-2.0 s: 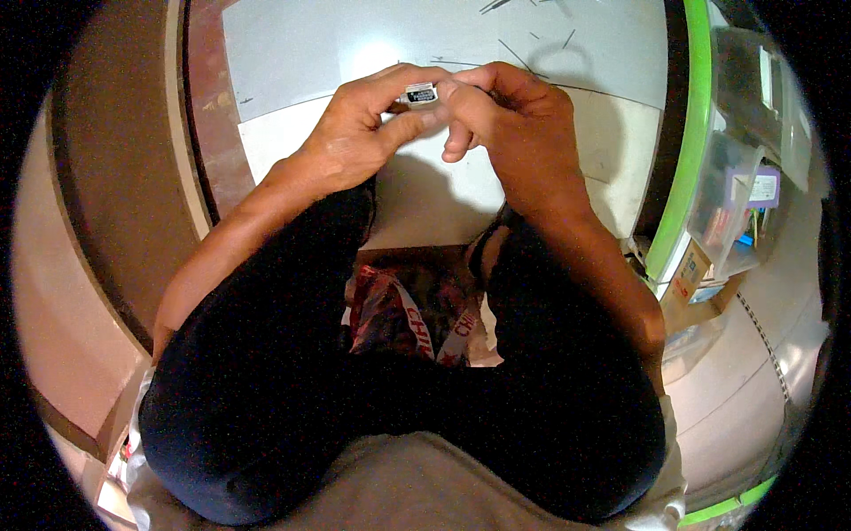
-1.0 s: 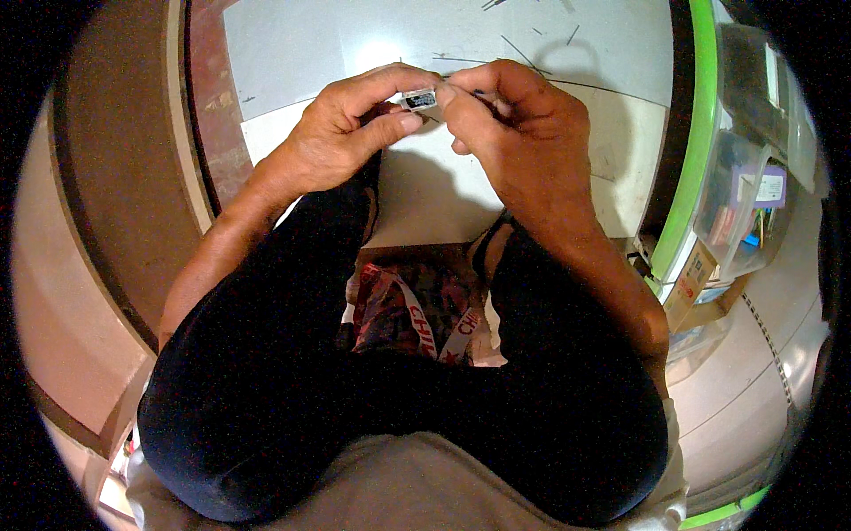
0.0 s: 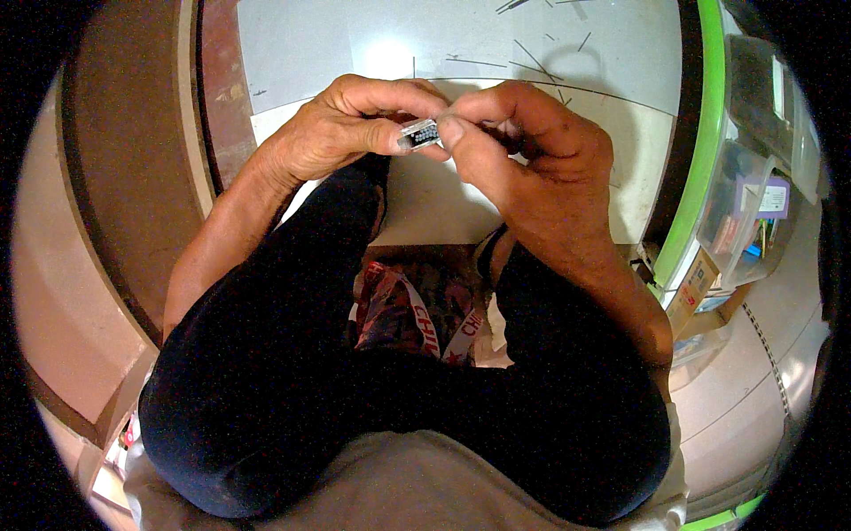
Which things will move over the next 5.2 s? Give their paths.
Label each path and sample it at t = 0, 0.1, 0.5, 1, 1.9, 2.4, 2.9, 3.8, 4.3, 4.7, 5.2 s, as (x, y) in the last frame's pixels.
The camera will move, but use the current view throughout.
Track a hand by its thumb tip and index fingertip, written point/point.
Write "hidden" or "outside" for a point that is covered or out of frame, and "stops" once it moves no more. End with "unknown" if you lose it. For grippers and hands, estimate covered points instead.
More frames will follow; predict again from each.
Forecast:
small red pencil lead box: (419, 133) (420, 133) (423, 129) (424, 120) (416, 114) (422, 111) (409, 109) (414, 117) (420, 115) (427, 109) (431, 119)
bunch of dark pencil leads: (535, 62) (535, 62) (535, 62) (535, 62) (524, 59) (553, 54) (515, 114) (479, 139) (484, 126) (479, 114) (480, 120)
left hand: (413, 145)/(451, 122) (412, 146)/(450, 124) (401, 141)/(443, 117) (411, 142)/(439, 118) (401, 124)/(427, 110) (407, 123)/(433, 111) (394, 124)/(429, 95) (397, 126)/(426, 102) (408, 127)/(430, 107) (414, 120)/(433, 107) (414, 129)/(442, 113)
right hand: (448, 138)/(456, 120) (447, 138)/(454, 122) (473, 153)/(459, 116) (447, 165)/(429, 129) (545, 79)/(548, 73) (563, 77)/(565, 75) (574, 153)/(572, 134) (539, 165)/(528, 151) (534, 141)/(525, 125) (524, 128)/(515, 107) (517, 136)/(515, 103)

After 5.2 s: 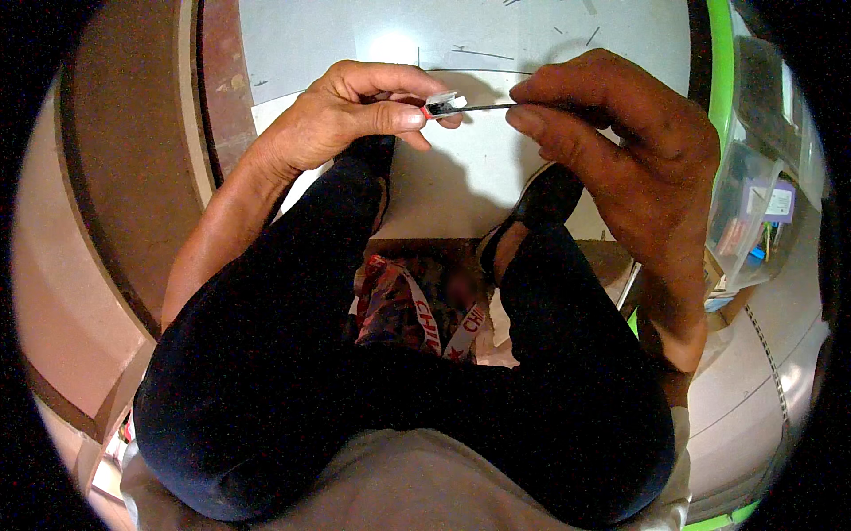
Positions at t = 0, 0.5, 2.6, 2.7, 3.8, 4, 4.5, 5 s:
small red pencil lead box: (437, 105) (444, 99) outside outside outside outside outside outside
left hand: (420, 115)/(449, 99) (424, 111)/(449, 86) outside outside unknown

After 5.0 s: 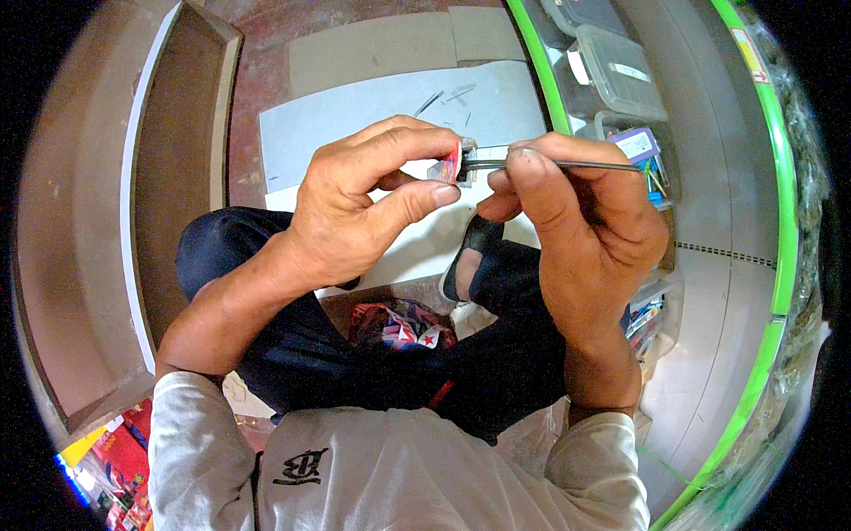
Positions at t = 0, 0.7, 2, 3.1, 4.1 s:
small red pencil lead box: (453, 163) (454, 166) (458, 182) (450, 194) (419, 189)
bunch of dark pencil leads: (552, 163) (548, 172) (554, 163) (507, 180) hidden
left hand: (447, 192)/(460, 151) (444, 198)/(460, 157) (449, 206)/(468, 174) (439, 204)/(453, 181) (424, 179)/(439, 168)
right hand: (522, 167)/(524, 150) (517, 173)/(523, 154) (537, 161)/(535, 160) (472, 192)/(482, 170) (481, 183)/(487, 137)

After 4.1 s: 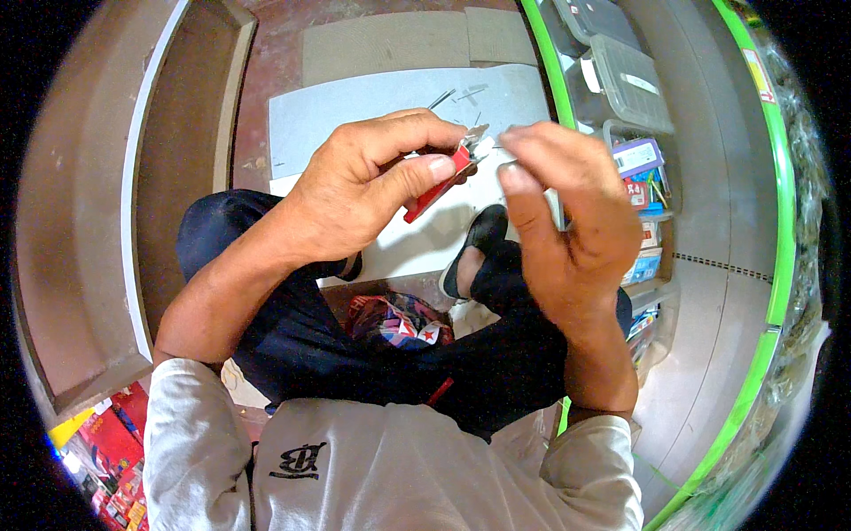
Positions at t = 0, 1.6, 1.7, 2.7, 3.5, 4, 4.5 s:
small red pencil lead box: (441, 177) (281, 78) (279, 78) (289, 85) (272, 87) (269, 90) (277, 89)
left hand: (448, 166)/(461, 158) (254, 41)/(248, 38) (246, 47)/(239, 45) (249, 60)/(241, 57) (235, 64)/(228, 61) (239, 64)/(232, 61) (250, 63)/(243, 58)
right hand: (507, 173)/(516, 129) (434, 137)/(435, 137) (426, 141)/(427, 140) (433, 153)/(435, 152) (432, 139)/(434, 137) (438, 147)/(439, 147) (438, 150)/(442, 148)

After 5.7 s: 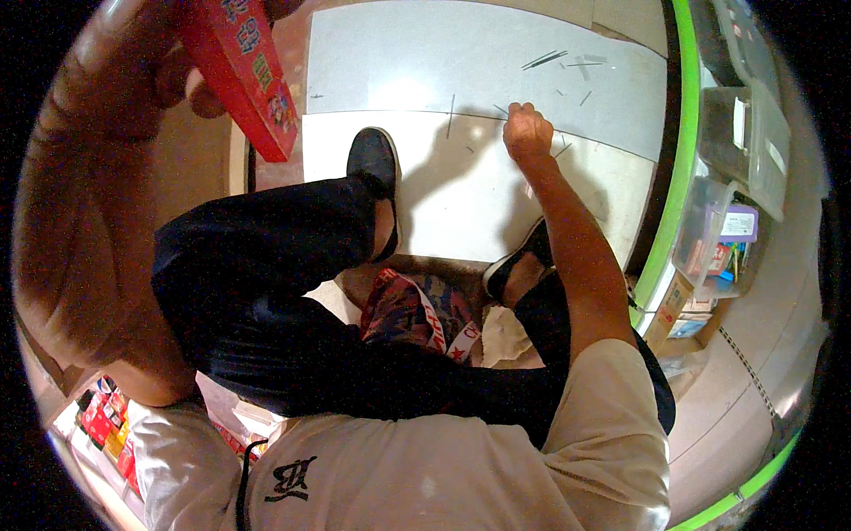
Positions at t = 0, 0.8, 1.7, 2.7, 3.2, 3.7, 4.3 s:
small red pencil lead box: (243, 74) (262, 83) (692, 336) (642, 393) (621, 407) (612, 396) (603, 415)
left hand: (139, 40)/(160, 4) (147, 25)/outside (628, 401)/(690, 307) (581, 412)/(669, 390) (572, 416)/(645, 399) (568, 413)/(625, 387) (560, 445)/(615, 395)

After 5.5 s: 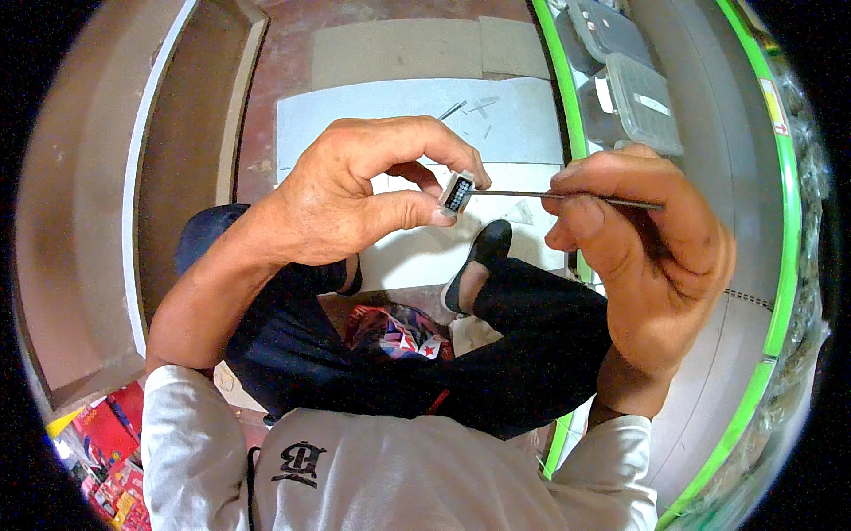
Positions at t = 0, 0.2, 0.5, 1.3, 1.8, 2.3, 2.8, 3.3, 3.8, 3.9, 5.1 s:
small red pencil lead box: (456, 192) (446, 192) (451, 196) (454, 204) (458, 199) (411, 116) (412, 126) (398, 174) (388, 217) (388, 220) (400, 213)
long dark pencil lead: (568, 198) (564, 211) (571, 204) (544, 220) (533, 219) (501, 206) (430, 226) (601, 132) (550, 191) (547, 197) (534, 198)
left hand: (443, 221)/(459, 182) (434, 207)/(460, 175) (438, 211)/(461, 178) (435, 227)/(450, 190) (440, 221)/(464, 186) (400, 126)/(428, 71) (399, 130)/(441, 116) (359, 162)/(425, 187) (375, 163)/(423, 226) (374, 164)/(420, 226) (385, 161)/(403, 226)
right hand: (567, 202)/(571, 173) (569, 216)/(574, 186) (570, 212)/(579, 183) (521, 239)/(536, 199) (529, 228)/(531, 209) (481, 201)/(476, 207) (422, 232)/(413, 240) (632, 122)/(607, 93) (570, 210)/(572, 165) (564, 219)/(568, 171) (556, 207)/(555, 169)

